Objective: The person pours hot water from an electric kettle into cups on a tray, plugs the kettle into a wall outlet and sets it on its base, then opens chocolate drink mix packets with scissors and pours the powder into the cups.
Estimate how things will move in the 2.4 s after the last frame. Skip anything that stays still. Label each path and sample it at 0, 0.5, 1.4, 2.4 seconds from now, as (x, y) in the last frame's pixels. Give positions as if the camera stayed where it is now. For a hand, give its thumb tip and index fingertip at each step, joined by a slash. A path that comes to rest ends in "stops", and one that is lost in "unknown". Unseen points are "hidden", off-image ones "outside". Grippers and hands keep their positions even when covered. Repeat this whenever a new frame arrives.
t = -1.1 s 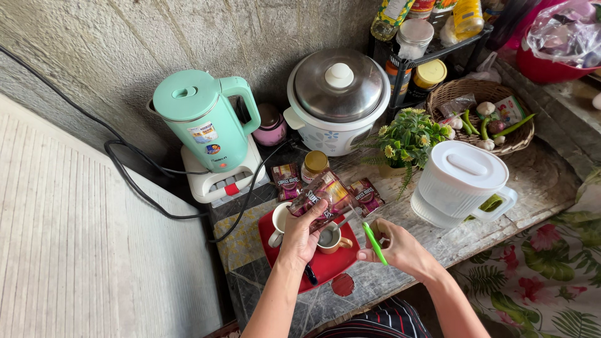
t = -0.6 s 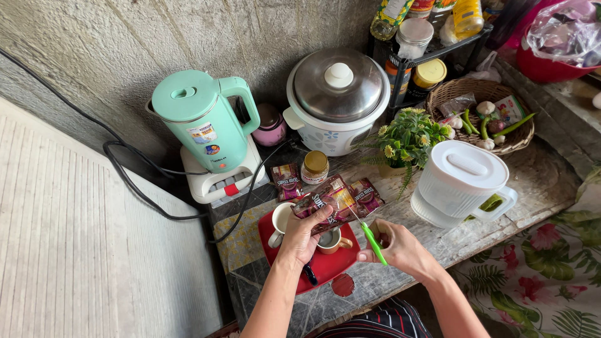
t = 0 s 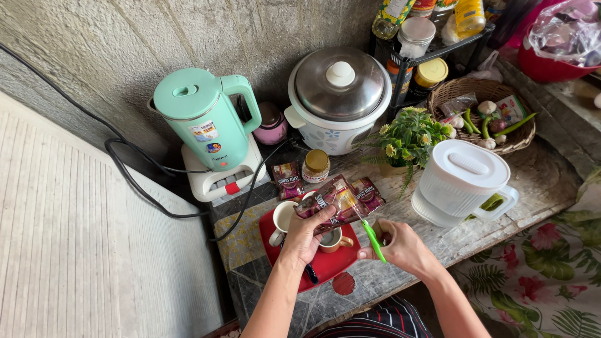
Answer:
green-handled scissors: (369, 233) (368, 232) (374, 233) (360, 263)
maroon chocolate drink mix packet: (330, 204) (332, 203) (343, 211) (340, 205)
left hand: (331, 209)/(328, 196) (335, 211)/(332, 199) (345, 215)/(343, 205) (340, 211)/(336, 201)
right hand: (358, 256)/(379, 249) (358, 253)/(382, 250) (360, 249)/(372, 243) (360, 285)/(371, 280)

